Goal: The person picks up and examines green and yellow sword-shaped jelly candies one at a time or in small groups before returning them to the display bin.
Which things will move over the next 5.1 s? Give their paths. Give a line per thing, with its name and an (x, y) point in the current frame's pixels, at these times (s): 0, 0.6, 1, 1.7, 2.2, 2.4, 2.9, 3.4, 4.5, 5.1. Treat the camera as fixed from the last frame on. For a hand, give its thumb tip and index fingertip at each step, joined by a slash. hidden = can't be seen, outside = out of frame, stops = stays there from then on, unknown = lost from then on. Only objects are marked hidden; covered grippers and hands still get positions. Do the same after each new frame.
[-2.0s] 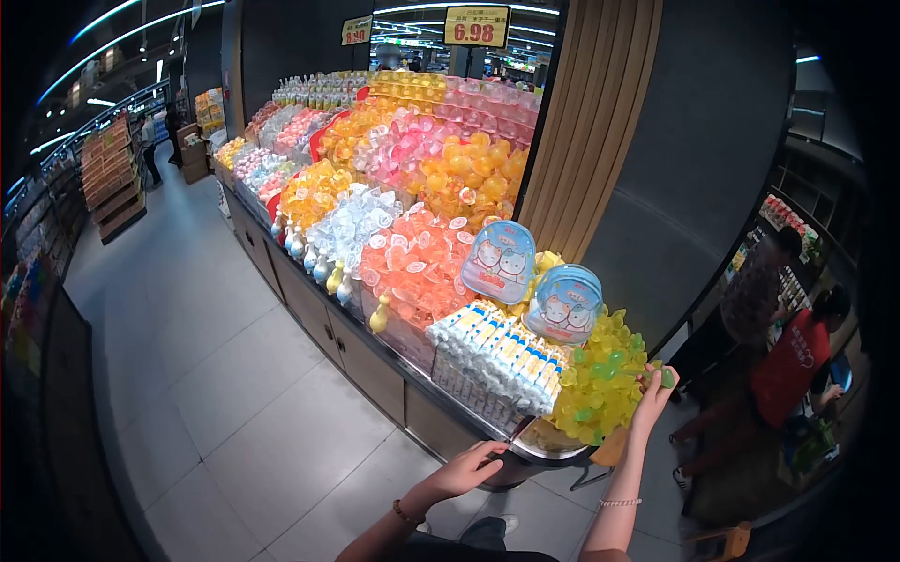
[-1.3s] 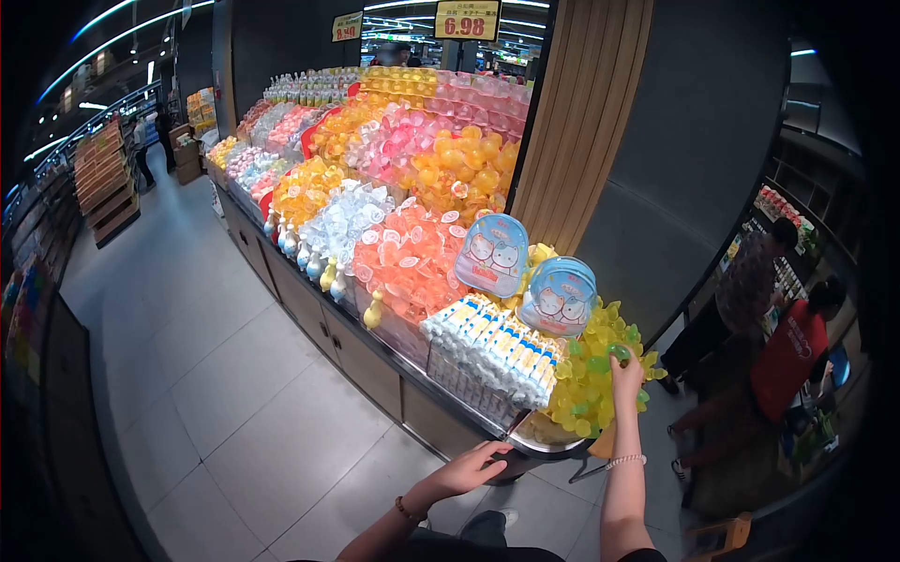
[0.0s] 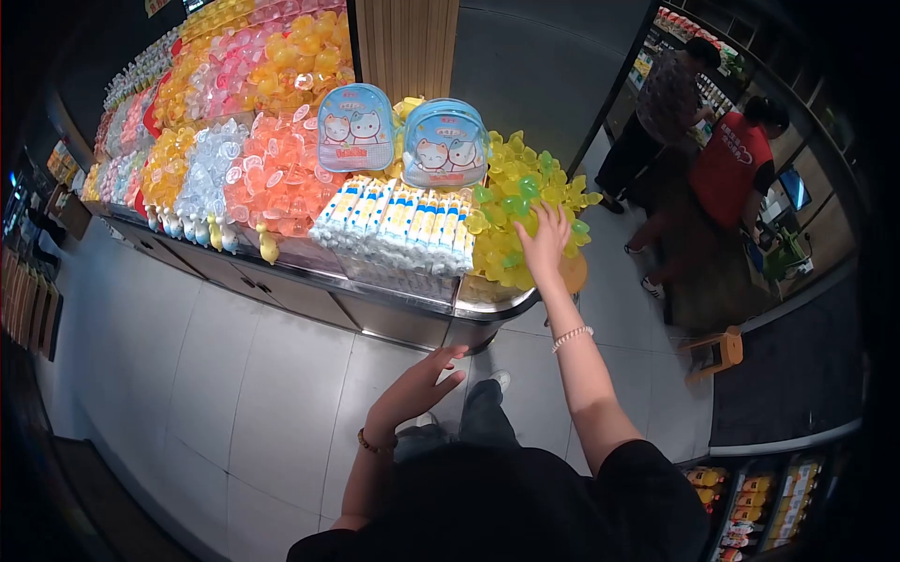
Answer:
green sword-shaped jelly candy: (533, 222) (543, 225) (510, 284) (507, 236) (487, 231) (493, 231) (494, 217) (569, 260) (567, 270) (528, 255)
left hand: (464, 378)/(464, 349) (450, 344)/(445, 310) (459, 370)/(468, 339) (448, 355)/(450, 322) (460, 369)/(464, 336) (471, 379)/(476, 346) (515, 392)/(525, 361) (499, 341)/(501, 319) (528, 271)/(532, 253) (522, 261)/(524, 234)
right hand: (520, 226)/(535, 207) (544, 233)/(558, 210) (539, 255)/(549, 222) (501, 248)/(510, 223) (488, 246)/(491, 221) (491, 242)/(499, 218) (491, 232)/(495, 205) (552, 264)/(576, 245) (560, 276)/(573, 258) (534, 262)/(534, 242)

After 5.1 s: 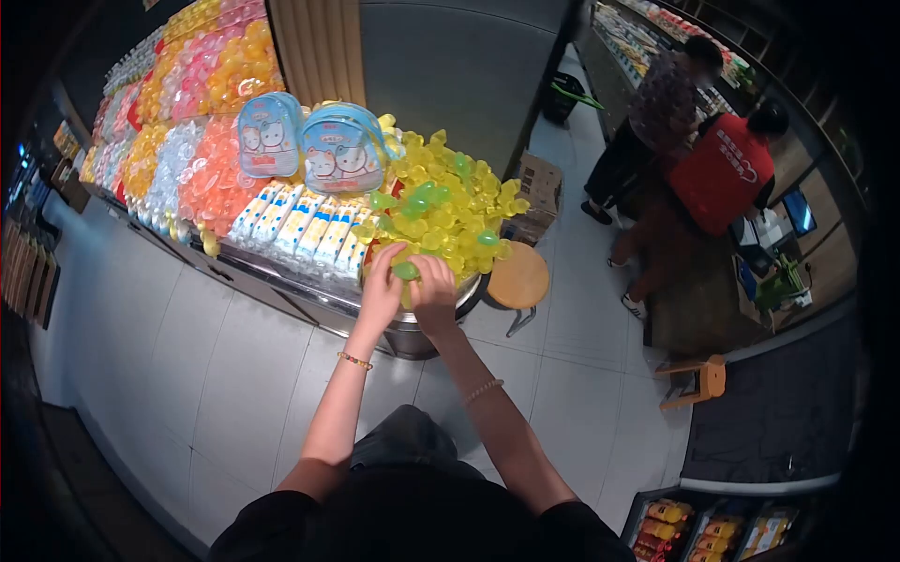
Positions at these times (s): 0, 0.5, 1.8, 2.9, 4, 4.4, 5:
green sword-shaped jelly candy: (405, 271) (409, 274) (409, 280) (437, 295) stops
yellow sword-shaped jelly candy: hidden hidden hidden (505, 250) (532, 327) (516, 311) (515, 213)
left hand: (401, 277)/(404, 247) (413, 283)/(408, 253) (416, 284)/(411, 266) (418, 289)/(423, 268) (481, 361)/(485, 360) (471, 338)/(480, 320) (423, 301)/(420, 269)
right hand: (416, 278)/(415, 257) (413, 286)/(414, 262) (426, 274)/(420, 261) (507, 255)/(518, 232) (570, 317)/(560, 290) (541, 303)/(552, 277) (505, 220)/(525, 198)

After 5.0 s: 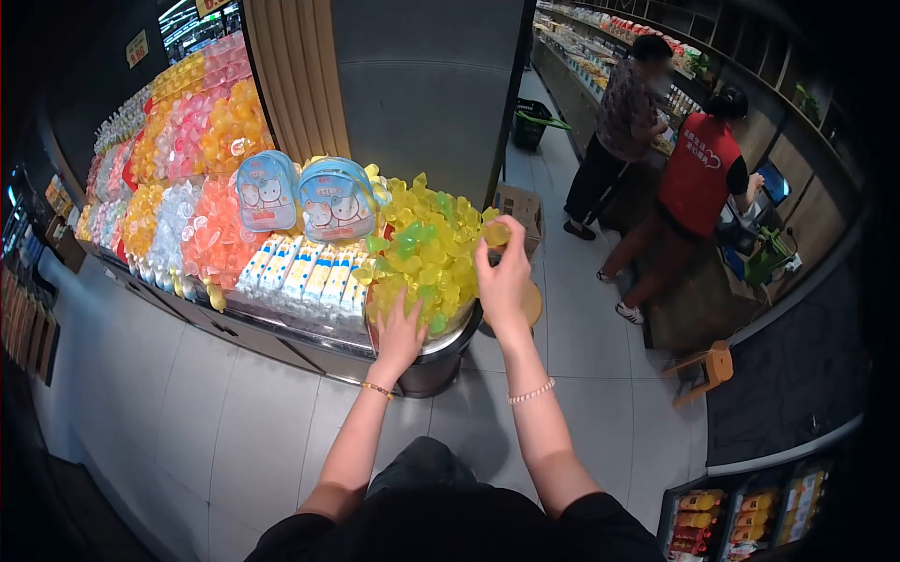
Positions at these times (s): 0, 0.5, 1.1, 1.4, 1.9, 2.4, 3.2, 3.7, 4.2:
yellow sword-shaped jelly candy: (494, 235) (451, 255) (443, 259) hidden hidden hidden hidden hidden hidden
green sword-shaped jelly candy: (483, 275) (483, 275) (483, 275) (483, 275) (479, 284) (494, 281) (444, 233) (434, 240) (423, 259)
left hand: (424, 329)/(419, 301) (424, 328)/(417, 298) (426, 337)/(417, 297) (421, 333)/(415, 298) (426, 336)/(417, 300) (457, 329)/(451, 288) (428, 342)/(415, 306) (421, 335)/(414, 304) (422, 285)/(411, 252)
right hand: (486, 242)/(500, 221) (442, 257)/(450, 244) (438, 272)/(443, 240) (477, 282)/(496, 251) (481, 289)/(485, 271) (538, 253)/(530, 260) (440, 240)/(450, 225) (436, 254)/(443, 235) (419, 272)/(426, 254)

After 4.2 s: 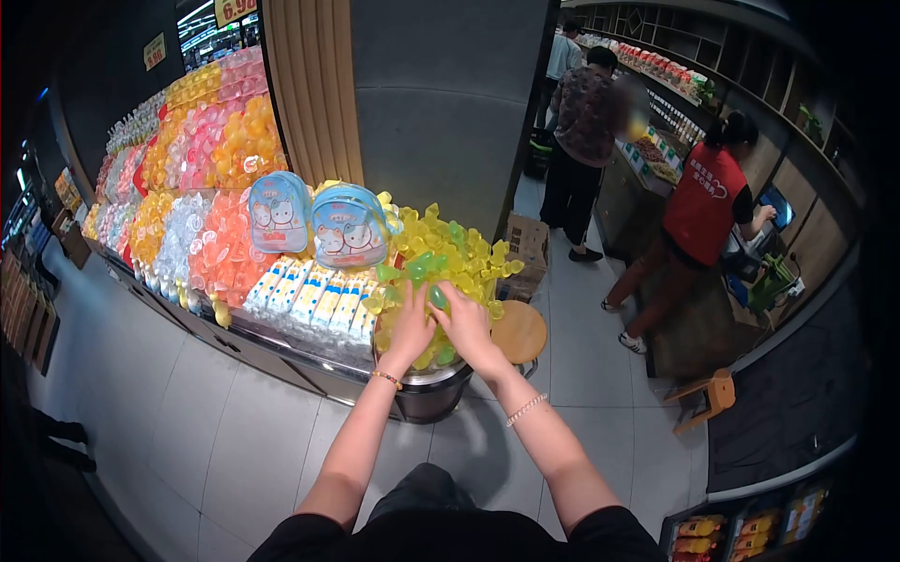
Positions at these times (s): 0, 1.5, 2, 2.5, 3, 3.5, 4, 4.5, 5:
green sword-shaped jelly candy: (439, 296) (418, 302) (424, 315) hidden hidden hidden hidden hidden hidden
yellow sword-shaped jelly candy: hidden hidden hidden (473, 303) (472, 309) (500, 292) (541, 277) (453, 287) (456, 295)
left hand: (431, 316)/(422, 283) (417, 312)/(411, 293) (413, 298)/(411, 294) stops
right hand: (431, 306)/(438, 288) (424, 306)/(423, 299) (432, 326)/(428, 300) (469, 306)/(477, 284) (470, 320)/(468, 297) (538, 299)/(540, 273) (572, 299)/(582, 273) (451, 291)/(454, 277) (447, 303)/(465, 280)

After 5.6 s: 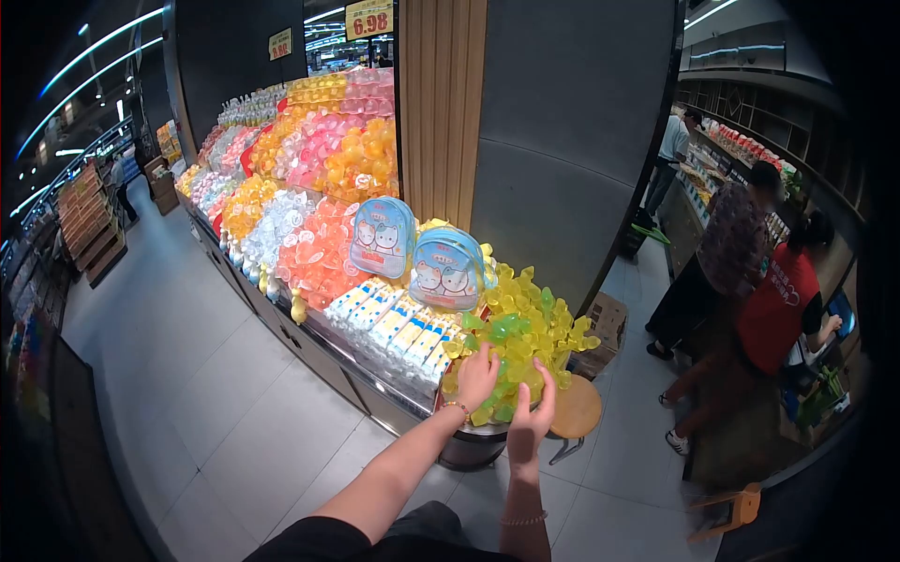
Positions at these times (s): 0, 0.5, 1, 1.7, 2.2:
yellow sword-shaped jelly candy: (532, 379) (576, 366) (514, 331) (512, 329) hidden
right hand: (527, 387)/(537, 365) (608, 384)/(623, 363) (508, 340)/(512, 322) (505, 332)/(516, 313) (586, 343)/(602, 328)

